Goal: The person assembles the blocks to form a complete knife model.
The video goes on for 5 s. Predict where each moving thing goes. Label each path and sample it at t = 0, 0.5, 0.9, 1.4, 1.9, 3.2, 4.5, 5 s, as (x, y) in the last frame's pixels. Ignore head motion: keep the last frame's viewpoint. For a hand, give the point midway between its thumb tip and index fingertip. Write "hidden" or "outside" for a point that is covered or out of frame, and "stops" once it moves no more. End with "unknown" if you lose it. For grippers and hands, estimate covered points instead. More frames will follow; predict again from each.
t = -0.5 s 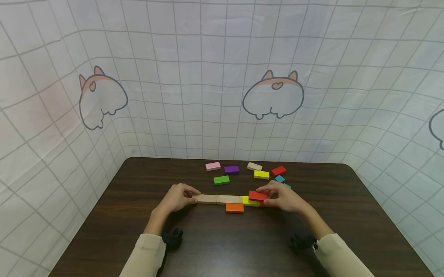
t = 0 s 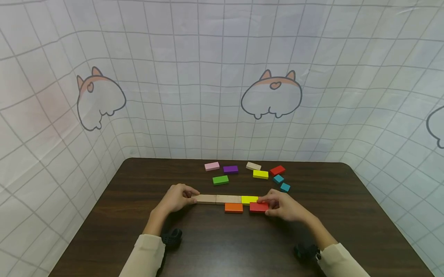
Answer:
right hand: (259, 205) (255, 207) (254, 206) (253, 207) (254, 207) (252, 206) (279, 168) (278, 167)

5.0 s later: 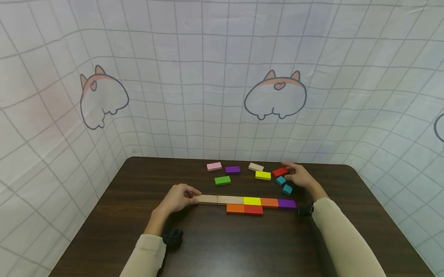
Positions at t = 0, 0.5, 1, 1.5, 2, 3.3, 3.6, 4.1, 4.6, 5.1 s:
red rectangular block: (280, 172) (280, 173) (282, 173) (289, 171) (291, 181) (275, 210) (273, 210) stops
right hand: (280, 168) (279, 172) (282, 171) (289, 170) (291, 180) (276, 207) stops

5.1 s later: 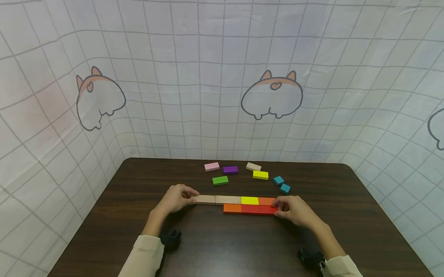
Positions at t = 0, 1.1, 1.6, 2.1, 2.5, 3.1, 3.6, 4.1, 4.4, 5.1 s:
small teal square block: (285, 188) (285, 188) (285, 188) (285, 188) (289, 187) (291, 199) (285, 211) stops
right hand: (271, 207) (287, 187) (284, 184) (283, 184) (286, 184) (287, 196) (284, 208) stops

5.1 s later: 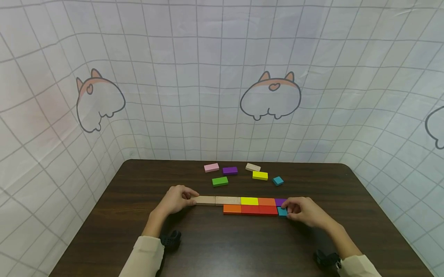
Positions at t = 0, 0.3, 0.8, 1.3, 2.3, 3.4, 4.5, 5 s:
green rectangular block: (220, 182) (220, 182) (220, 182) (220, 182) (220, 182) (220, 183) (236, 193) (247, 213)
right hand: (281, 210) (280, 210) (280, 209) (277, 197) (227, 179) (222, 181) (237, 192) (248, 210)

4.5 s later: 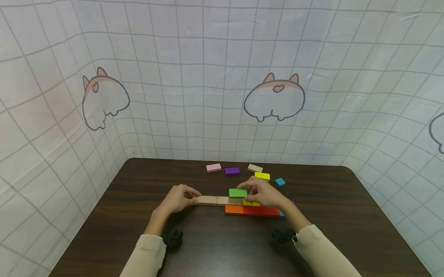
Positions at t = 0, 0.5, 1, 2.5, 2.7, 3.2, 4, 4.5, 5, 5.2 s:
green rectangular block: (238, 193) (249, 213) (245, 222) (236, 219) stops
right hand: (240, 192) (250, 210) (247, 219) (239, 215) (238, 215) (237, 215) (252, 189) (264, 175) stops

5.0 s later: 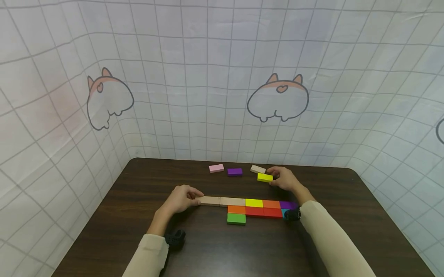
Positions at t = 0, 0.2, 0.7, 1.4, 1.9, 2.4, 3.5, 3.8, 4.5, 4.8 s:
yellow rectangular block: (265, 178) (265, 178) (264, 178) (270, 190) (269, 211) (266, 219) (260, 220) (259, 221) (256, 220) (256, 220)
right hand: (266, 176) (265, 176) (264, 177) (269, 189) (268, 209) (265, 218) (262, 219) (262, 219) (259, 218) (258, 218)

